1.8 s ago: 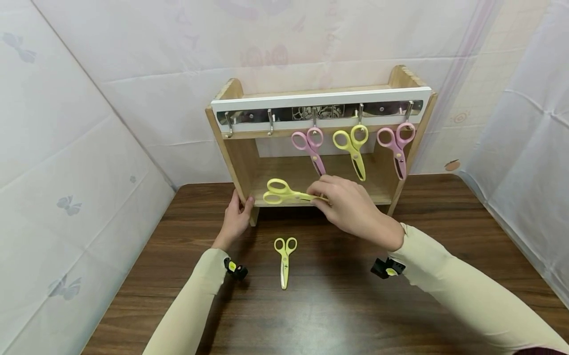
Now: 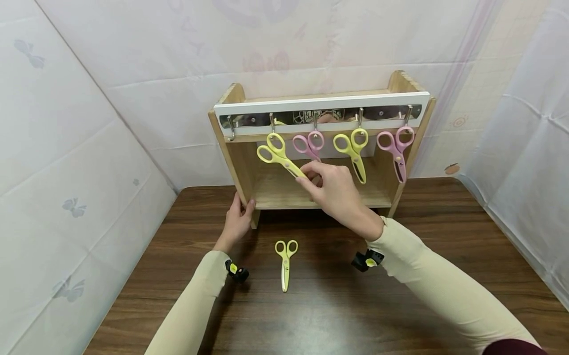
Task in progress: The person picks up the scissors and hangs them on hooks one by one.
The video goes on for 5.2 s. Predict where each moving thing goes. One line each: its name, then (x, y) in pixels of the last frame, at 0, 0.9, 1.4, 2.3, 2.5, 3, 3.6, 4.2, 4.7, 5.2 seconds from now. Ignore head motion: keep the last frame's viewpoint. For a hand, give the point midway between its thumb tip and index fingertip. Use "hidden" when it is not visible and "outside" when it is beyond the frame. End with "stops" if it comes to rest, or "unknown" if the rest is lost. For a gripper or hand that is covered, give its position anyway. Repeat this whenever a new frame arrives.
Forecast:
right hand: (290, 177) (278, 177) (276, 178) (277, 181) (280, 182) (285, 209) (274, 254) (274, 273) (275, 275) (284, 274)

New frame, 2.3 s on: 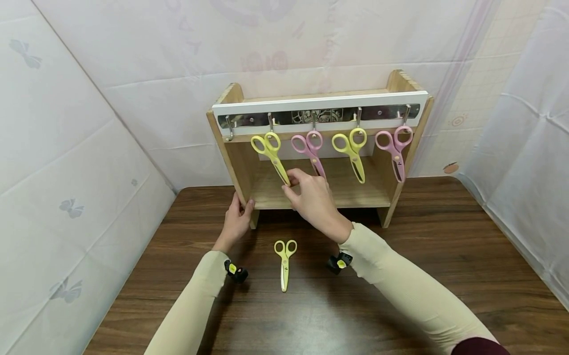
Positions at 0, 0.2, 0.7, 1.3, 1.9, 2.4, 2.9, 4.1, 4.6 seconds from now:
right hand: (276, 181) (279, 182) (284, 208) (273, 254) (273, 273) (274, 274) (283, 274) (293, 262) (294, 261)

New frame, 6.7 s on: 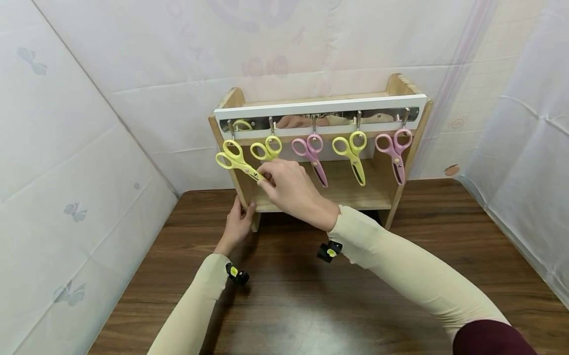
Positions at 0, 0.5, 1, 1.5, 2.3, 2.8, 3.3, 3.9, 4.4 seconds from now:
right hand: (252, 178) (251, 179) (251, 180) (251, 182) (249, 184) (247, 183) (246, 183) (251, 185) (262, 205)

